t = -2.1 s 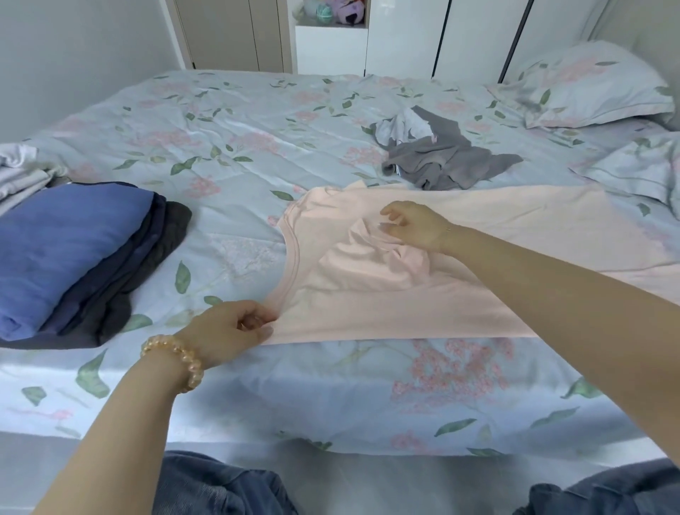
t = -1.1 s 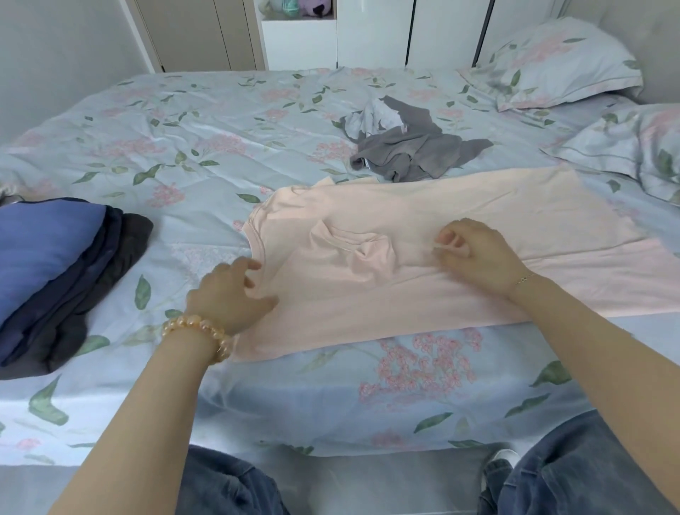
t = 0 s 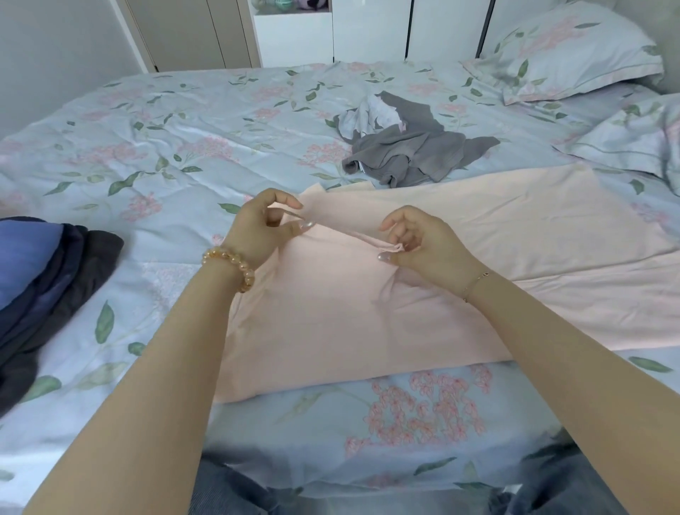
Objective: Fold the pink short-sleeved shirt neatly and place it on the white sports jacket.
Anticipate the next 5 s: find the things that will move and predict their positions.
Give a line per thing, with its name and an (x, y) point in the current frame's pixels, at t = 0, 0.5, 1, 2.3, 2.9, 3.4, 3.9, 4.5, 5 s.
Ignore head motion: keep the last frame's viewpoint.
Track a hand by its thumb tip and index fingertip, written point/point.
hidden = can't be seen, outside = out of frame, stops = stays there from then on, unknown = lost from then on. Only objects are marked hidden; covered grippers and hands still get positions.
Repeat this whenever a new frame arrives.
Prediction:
pink T-shirt with dog print: (452, 281) (455, 281) (455, 272) (439, 276) (446, 275) (430, 271) (419, 273) (443, 272) (454, 282)
left hand: (309, 224)/(300, 212) (269, 377)/(289, 371) (275, 299)/(259, 310) (430, 265)/(421, 268) (434, 285)/(441, 264) (546, 336)/(519, 286) (447, 195)/(439, 182) (448, 190)/(436, 175) (494, 231)/(473, 241)
right hand: (380, 258)/(383, 235) (408, 350)/(378, 359) (382, 298)/(374, 269) (662, 265)/(649, 250) (665, 254)/(660, 241) (659, 285)/(649, 256) (560, 194)/(538, 186) (587, 170)/(589, 165) outside

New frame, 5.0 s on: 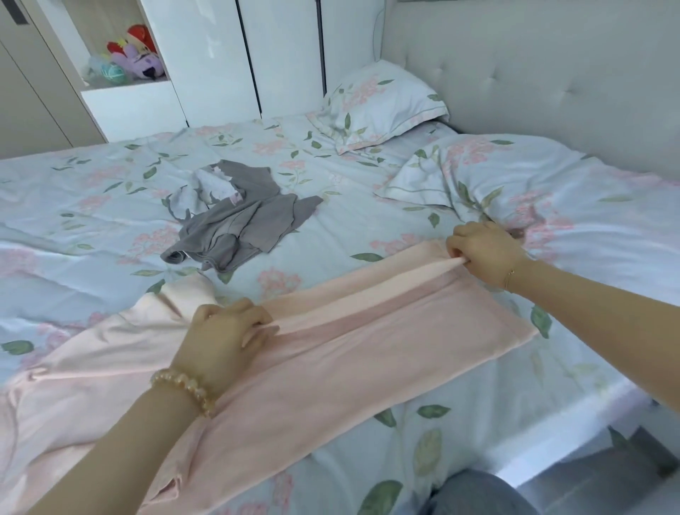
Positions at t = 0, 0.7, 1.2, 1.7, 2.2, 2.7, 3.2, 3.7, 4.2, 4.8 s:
pink T-shirt with dog print: (266, 377) (267, 366) (266, 371) (266, 384) (238, 393) (266, 378) (234, 398) (227, 412) (249, 394) (255, 386)
left hand: (274, 327)/(272, 332) (328, 324)/(307, 297) (325, 335)/(311, 307) (80, 376)/(86, 356) (16, 385)/(17, 366) outside/(8, 382) outside/(27, 407) outside/(78, 420) (41, 396)/(46, 426) (91, 409)/(87, 386)
right hand: (480, 261)/(464, 261) (352, 287)/(343, 269) (411, 272)/(412, 251) (198, 304)/(217, 298) (140, 294)/(156, 283) unknown

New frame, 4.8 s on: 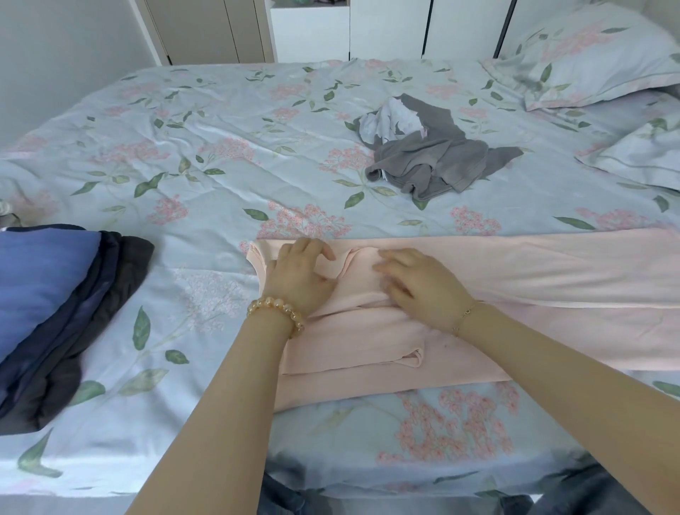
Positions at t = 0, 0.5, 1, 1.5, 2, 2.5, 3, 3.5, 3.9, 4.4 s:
pink T-shirt with dog print: (478, 303) (479, 301) (489, 301) (483, 315) (522, 295) (529, 289) (568, 302) (431, 313) (390, 311) (380, 309)
left hand: (330, 275)/(330, 256) (308, 228)/(310, 230) (354, 283)/(318, 247) (560, 276)/(555, 253) outside outside outside/(672, 213) (482, 175)/(485, 167) (300, 235)/(318, 228) (256, 278)/(242, 284)
right hand: (385, 281)/(376, 271) (388, 281)/(375, 257) (384, 294)/(381, 259) (653, 266)/(647, 254) outside outside outside (536, 223)/(529, 234) (314, 293)/(325, 303) (313, 312)/(295, 306)

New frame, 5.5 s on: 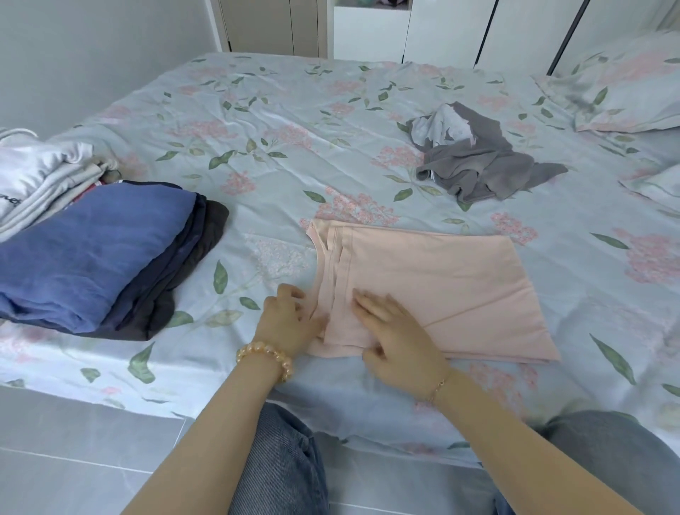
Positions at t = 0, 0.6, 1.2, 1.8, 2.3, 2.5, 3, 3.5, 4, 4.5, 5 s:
pink T-shirt with dog print: (420, 292) (457, 288) (406, 209) (349, 303) (349, 303) (349, 289) (156, 98) outside outside outside outside
left hand: (326, 314)/(304, 297) (305, 280)/(310, 267) (281, 47)/(288, 37) (289, 235)/(285, 241) (307, 205)/(308, 215) (288, 178)/(289, 186) outside outside outside outside outside
right hand: (368, 346)/(351, 299) (385, 247)/(373, 260) outside (424, 237)/(415, 242) (397, 216)/(393, 221) (402, 181)/(402, 172) outside outside outside/(26, 88) (16, 166)/(44, 167) outside

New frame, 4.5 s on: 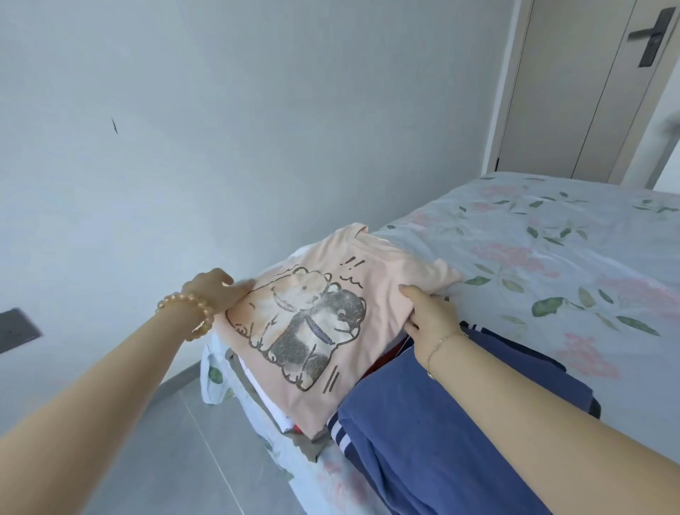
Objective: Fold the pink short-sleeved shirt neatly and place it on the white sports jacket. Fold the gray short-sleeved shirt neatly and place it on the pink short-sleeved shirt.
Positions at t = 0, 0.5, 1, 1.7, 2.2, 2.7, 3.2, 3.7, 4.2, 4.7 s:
pink T-shirt with dog print: (329, 308) (313, 288) (325, 293) (327, 297) (337, 289) (337, 289) hidden hidden hidden hidden
left hand: (253, 279)/(231, 284) (225, 219)/(214, 228) (320, 276)/(321, 259) (338, 304)/(332, 271) (415, 315)/(418, 263) unknown
right hand: (400, 289)/(410, 289) (404, 254)/(403, 252) (404, 254)/(415, 237) (348, 314)/(349, 280) (509, 356)/(507, 299) unknown

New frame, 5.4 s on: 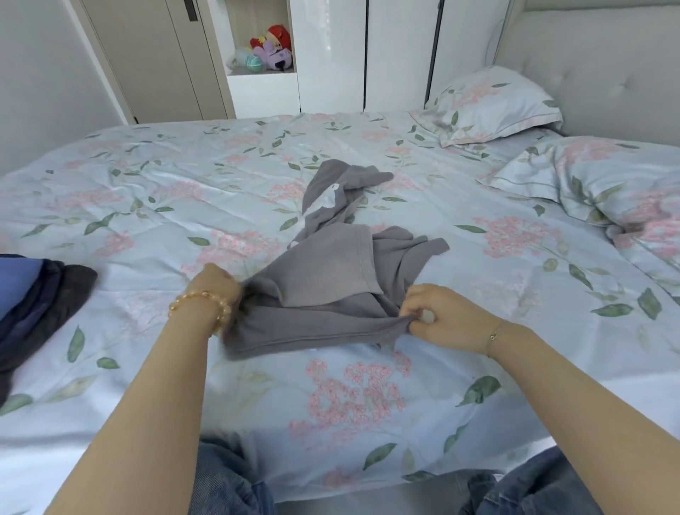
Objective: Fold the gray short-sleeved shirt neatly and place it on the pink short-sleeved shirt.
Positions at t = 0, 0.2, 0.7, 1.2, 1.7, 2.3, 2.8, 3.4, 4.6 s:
gray T-shirt with white print: (335, 271) (335, 269) (358, 259) (424, 141) (418, 162) (588, 20) (497, 265) (406, 291) (370, 286)
left hand: (234, 279)/(222, 279) (284, 298)/(283, 288) (257, 294)/(223, 313) outside outside outside (260, 139)/(261, 138) (202, 238)/(208, 227) (383, 363)/(402, 369)
right hand: (411, 324)/(408, 332) (386, 339)/(378, 328) (446, 222)/(448, 242) outside outside unknown

